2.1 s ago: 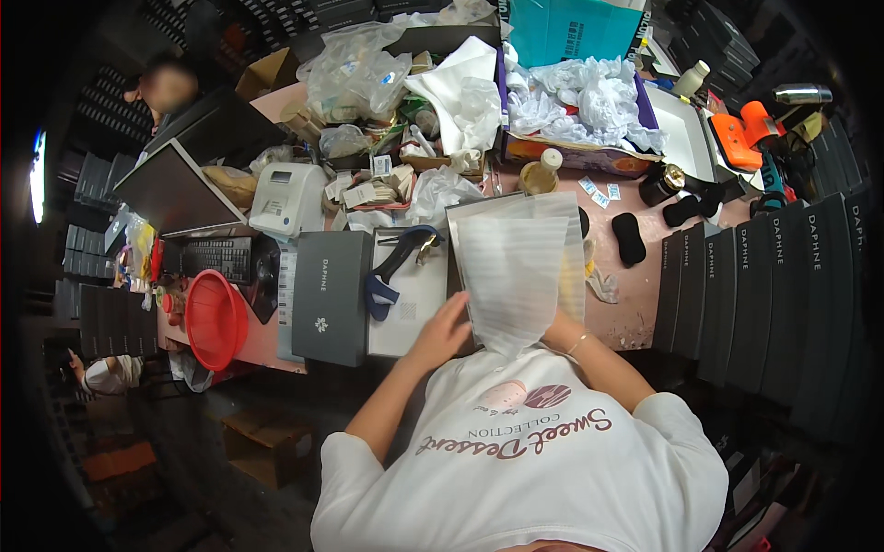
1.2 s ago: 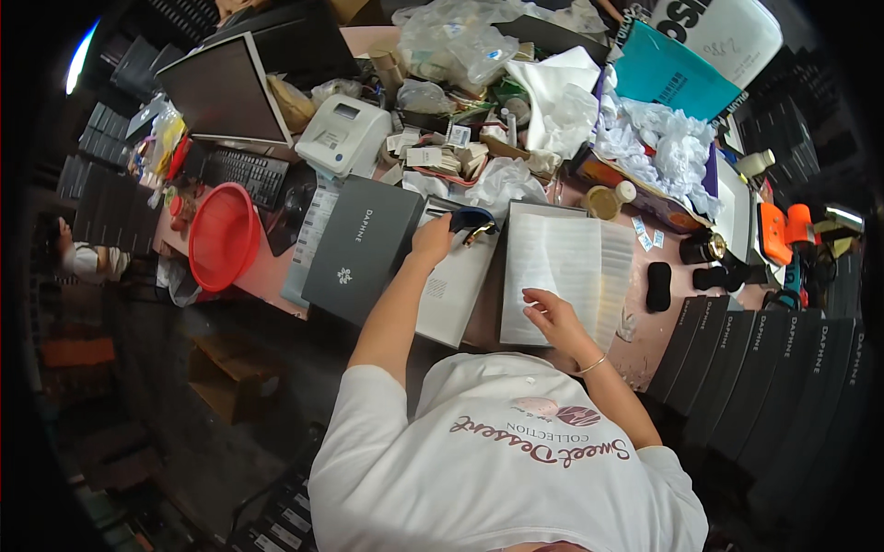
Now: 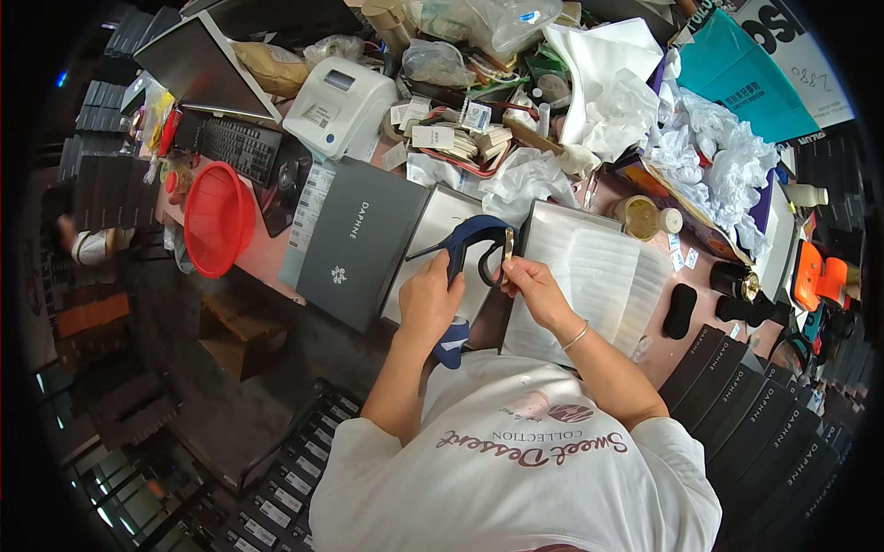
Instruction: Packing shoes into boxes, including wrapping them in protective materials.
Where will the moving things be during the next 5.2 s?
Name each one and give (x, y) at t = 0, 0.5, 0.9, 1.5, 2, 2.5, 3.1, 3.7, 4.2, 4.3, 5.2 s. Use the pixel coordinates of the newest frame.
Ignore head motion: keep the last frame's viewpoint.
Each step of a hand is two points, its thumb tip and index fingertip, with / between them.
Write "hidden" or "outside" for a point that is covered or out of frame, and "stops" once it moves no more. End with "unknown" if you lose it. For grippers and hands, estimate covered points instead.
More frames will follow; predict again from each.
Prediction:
left hand: (460, 275)/(445, 255) (464, 272)/(451, 248) (468, 274)/(453, 251) (464, 274)/(451, 254) (458, 274)/(445, 253) (458, 268)/(448, 245) (503, 307)/(501, 289) (501, 300)/(505, 290) (507, 298)/(509, 283) (506, 294)/(507, 275) (510, 307)/(511, 283)
right hand: (506, 262)/(494, 279) (517, 261)/(504, 279) (520, 242)/(506, 262) (515, 273)/(499, 277) (517, 293)/(500, 266) (516, 286)/(500, 269) (505, 298)/(499, 305) (639, 335)/(630, 333) (602, 257)/(604, 245) (592, 206)/(604, 188) (604, 230)/(618, 203)

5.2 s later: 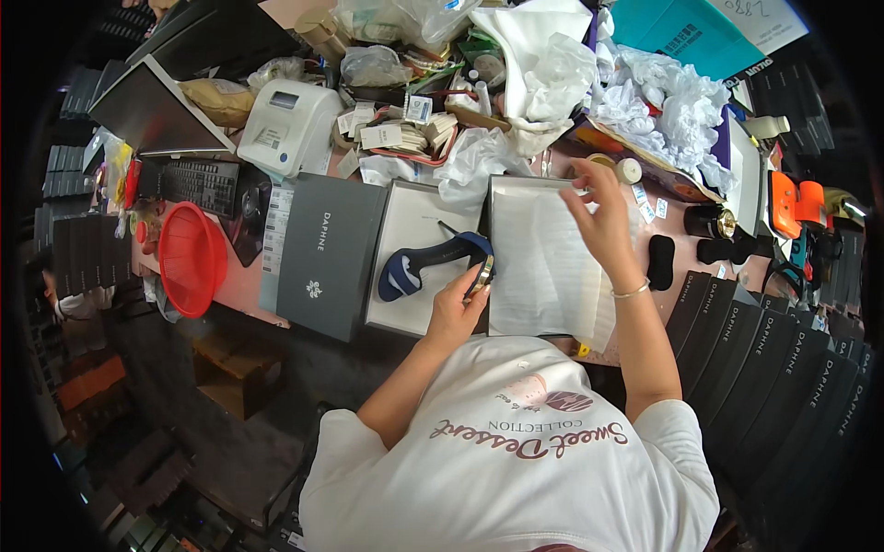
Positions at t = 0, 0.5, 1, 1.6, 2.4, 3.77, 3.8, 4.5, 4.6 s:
off-white wiping cloth: (533, 137) (526, 143) (528, 142) (530, 151) (628, 177) (620, 205) (613, 213) (500, 299) (491, 311)
left hand: (486, 288)/(482, 264) (483, 296)/(476, 275) (485, 302)/(479, 278) (486, 299)/(480, 276) (483, 297)/(481, 279) (483, 306)/(478, 277) (484, 307)/(479, 278) (488, 326)/(490, 281) (489, 324)/(489, 278)
right hand: (562, 192)/(572, 163) (547, 136)/(546, 132) (548, 147)/(552, 135) (541, 126)/(547, 136) (636, 173)/(639, 166) (629, 180)/(630, 167) (615, 195)/(614, 182) (494, 288)/(488, 274) (489, 303)/(483, 292)

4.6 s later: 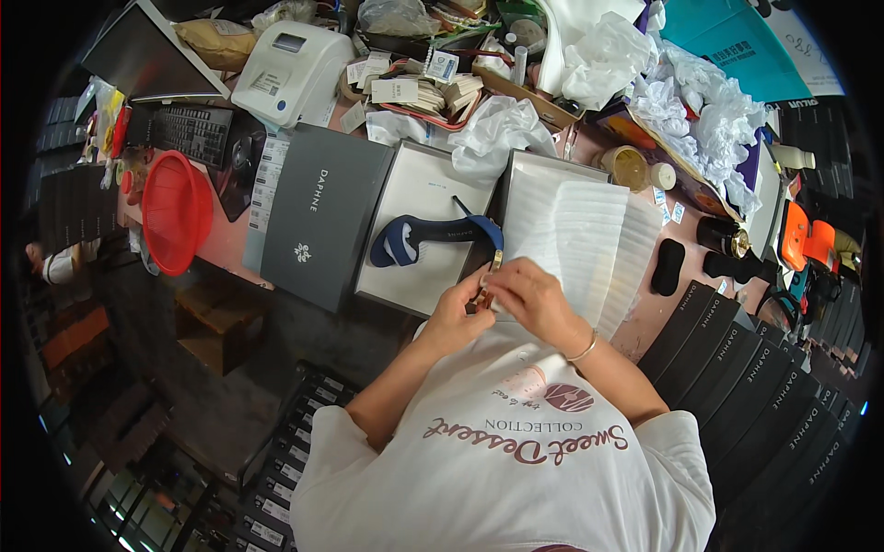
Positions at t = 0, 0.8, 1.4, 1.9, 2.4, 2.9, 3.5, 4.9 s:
navy high-heeled sandal: (435, 232) (436, 232) (437, 235) (437, 234) (432, 238) (430, 242) (433, 242) (563, 274)
off-white wiping cloth: (497, 299) (505, 286) (514, 274) (498, 306) (546, 203) (564, 154) (577, 80) (577, 80)
left hand: (491, 311)/(497, 261) (488, 314)/(499, 270) (486, 316)/(496, 267) (471, 291)/(495, 267) (489, 304)/(493, 263) (477, 301)/(477, 268) (442, 240)/(444, 226) (497, 146)/(486, 126)
right hand: (495, 290)/(491, 277) (497, 282)/(496, 272) (515, 260)/(516, 249) (500, 295)/(500, 287) (541, 184)/(545, 175) (573, 112)/(577, 97) (564, 253)/(568, 218) (571, 360)/(558, 307)

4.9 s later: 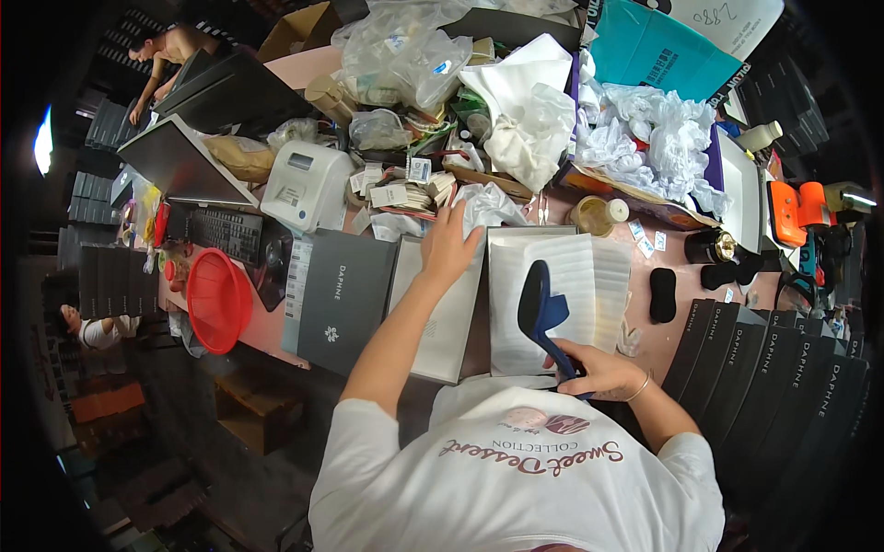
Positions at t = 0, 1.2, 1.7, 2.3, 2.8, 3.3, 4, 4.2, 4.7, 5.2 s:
navy high-heeled sandal: (543, 320) (553, 354) (552, 349) (603, 354) (610, 427) (577, 408) (584, 433) (589, 440) (595, 459) (602, 464)
white shoe dust bag: (483, 207) (507, 281) (566, 262) (479, 156) (593, 276) (602, 323) (632, 370) (647, 391) (639, 392) (664, 411)
left hand: (473, 225)/(462, 210) (460, 330)/(439, 309) (529, 198)/(522, 202) (390, 154)/(378, 158) (561, 297)/(549, 300) (533, 315)/(540, 307) (591, 355)/(597, 348) (600, 390)/(606, 376) (593, 436)/(620, 445) (589, 472)/(606, 481)
right hand: (561, 393)/(546, 351) (565, 384)/(545, 333) (552, 374)/(544, 337) (605, 399)/(590, 340) (606, 463)/(600, 409) (589, 410)/(565, 389) (593, 457)/(576, 427) (601, 459)/(579, 435) (614, 434)/(593, 423) (628, 425)/(632, 397)

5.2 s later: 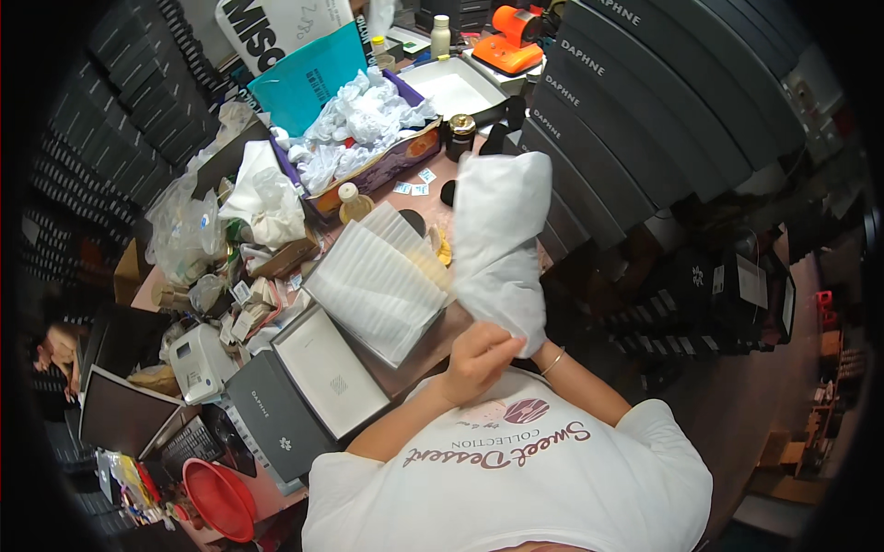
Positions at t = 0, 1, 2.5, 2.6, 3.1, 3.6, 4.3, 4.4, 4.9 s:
navy high-heeled sandal: (524, 334) (541, 324) hidden hidden hidden hidden hidden hidden hidden
white shoe dust bag: (499, 248) (565, 336) (394, 268) (372, 274) (365, 296) (359, 298) (370, 303) (373, 304) (382, 305)
left hand: (506, 348)/(518, 336) (531, 306)/(532, 304) (383, 301)/(359, 278) (387, 302)/(376, 281) (402, 329)/(387, 311) (396, 326)/(393, 313) (386, 352)/(380, 328) (391, 343)/(388, 323) (375, 380)/(365, 381)
right hand: (507, 291)/(492, 274) (585, 359)/(608, 296) (408, 295)/(405, 271) (376, 286)/(377, 266) (376, 280)/(381, 284) (377, 305)/(368, 285) (371, 284)/(350, 260) (371, 282)/(349, 262) (424, 234)/(411, 215)

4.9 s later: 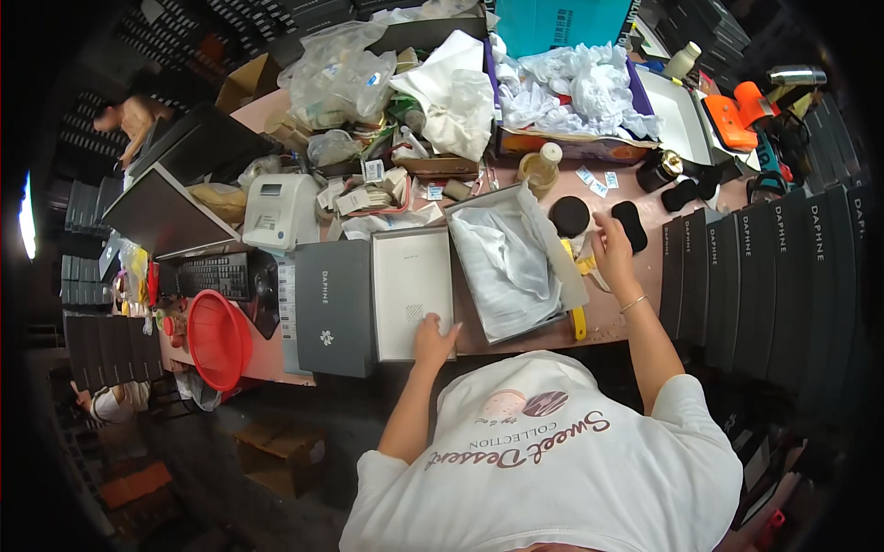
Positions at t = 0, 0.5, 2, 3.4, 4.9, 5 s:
white ribbed foam sheet: (555, 248) (499, 277) hidden hidden hidden hidden
gray shoebox base: (508, 266) (488, 287) (850, 390) hidden hidden hidden
gray DAPHNE shoebox lid: (413, 294) (440, 276) hidden hidden hidden hidden
gray DAPHNE shoebox lid: (333, 306) (333, 306) hidden (479, 282) (381, 291) (381, 291)
gray shoebox base: hidden (373, 313) hidden (502, 348) (499, 274) (499, 274)
left hand: (449, 326)/(439, 319) (434, 353)/(436, 360) (847, 356)/(865, 292) (432, 313)/(446, 311) (441, 315)/(438, 300) (438, 314)/(440, 301)
right hand: (591, 240)/(592, 215) (506, 328)/(516, 293) unknown

